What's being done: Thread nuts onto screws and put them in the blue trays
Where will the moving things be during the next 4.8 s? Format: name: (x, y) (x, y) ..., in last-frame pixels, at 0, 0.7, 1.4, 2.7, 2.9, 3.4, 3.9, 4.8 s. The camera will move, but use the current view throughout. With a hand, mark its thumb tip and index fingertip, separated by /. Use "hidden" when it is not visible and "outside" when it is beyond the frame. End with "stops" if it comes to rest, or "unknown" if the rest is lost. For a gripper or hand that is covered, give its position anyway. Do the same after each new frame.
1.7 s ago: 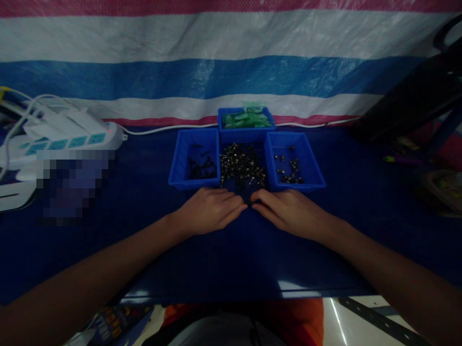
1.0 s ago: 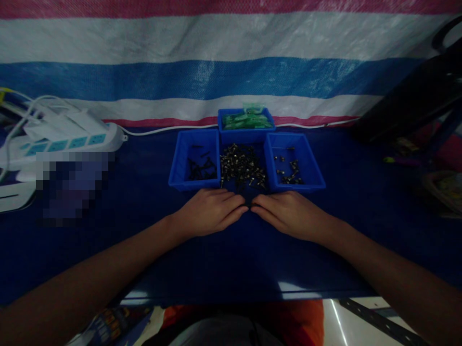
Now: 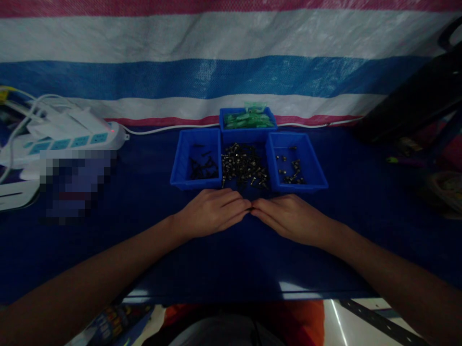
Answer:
black screw: (250, 209) (243, 222) hidden hidden hidden (251, 207) stops
left hand: (245, 214)/(247, 208) (242, 222)/(241, 222) (242, 212)/(244, 209) (251, 245)/(250, 239) (246, 235)/(250, 229) (244, 215)/(247, 207) (244, 209)/(243, 204) (244, 212)/(243, 209)
right hand: (255, 215)/(259, 217) (255, 215)/(257, 216) (256, 217)/(255, 214) (259, 215)/(257, 216) (259, 215)/(251, 210) (258, 212)/(258, 213) stops

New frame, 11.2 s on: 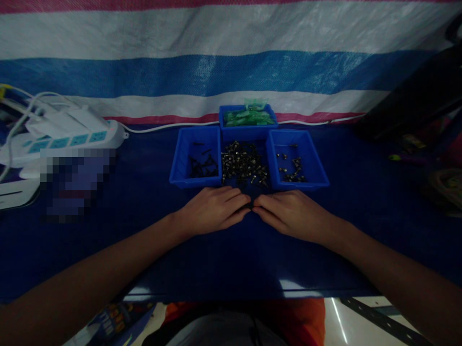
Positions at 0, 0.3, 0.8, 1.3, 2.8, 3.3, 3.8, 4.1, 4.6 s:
black screw: (251, 206) (250, 206) (251, 203) (250, 203) (252, 207) (252, 202) (251, 205) (251, 206) (243, 195)
left hand: (247, 212)/(246, 205) (245, 211)/(241, 207) (246, 209)/(240, 205) (245, 208)/(235, 209) (246, 214)/(246, 208) (244, 206)/(251, 197) (244, 213)/(250, 208) stops

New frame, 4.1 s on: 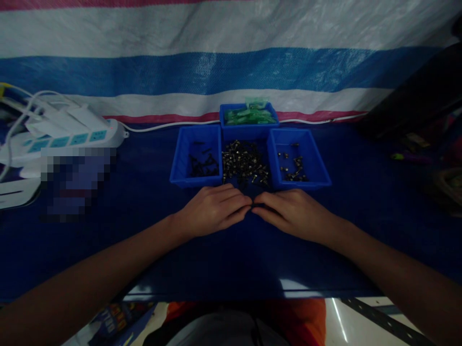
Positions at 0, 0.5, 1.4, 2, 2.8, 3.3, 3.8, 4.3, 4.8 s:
black screw: (252, 206) (243, 195) (227, 173) hidden hidden hidden hidden hidden hidden
left hand: (247, 211)/(250, 206) (248, 213)/(251, 206) (222, 181)/(222, 176) (210, 164)/(208, 154) (242, 194)/(236, 193) (241, 197)/(237, 194) unknown
right hand: (257, 213)/(256, 209) (258, 212)/(256, 213) (258, 214)/(250, 205) (258, 215)/(251, 209) (258, 214)/(255, 213) (258, 209)/(249, 196) (256, 209)/(249, 200) (258, 210)/(249, 201) (259, 208)/(255, 206)

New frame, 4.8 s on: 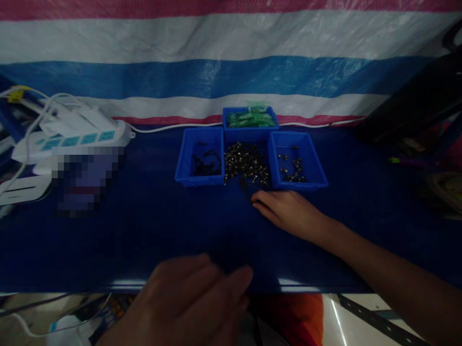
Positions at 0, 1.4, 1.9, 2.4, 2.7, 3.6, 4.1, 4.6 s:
left hand: (241, 283)/(257, 258) (243, 214)/(248, 209) (244, 212)/(243, 211) stops
right hand: (259, 208)/(255, 206) (262, 219)/(259, 223) (259, 218)/(256, 214) (259, 214)/(256, 210) (259, 216)/(257, 211) (259, 210)/(257, 210) stops

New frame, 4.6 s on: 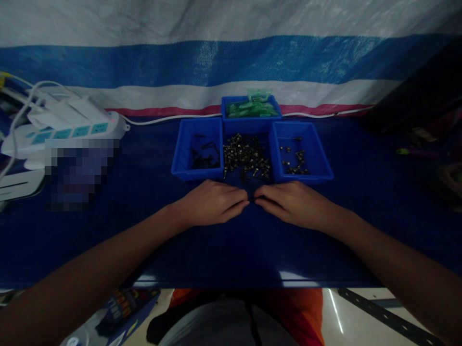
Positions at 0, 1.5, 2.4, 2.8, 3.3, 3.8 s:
left hand: (247, 205)/(240, 205) (247, 204)/(240, 204) (247, 204)/(241, 204) (247, 202)/(238, 204) (246, 201)/(241, 203) (249, 200)/(250, 197)

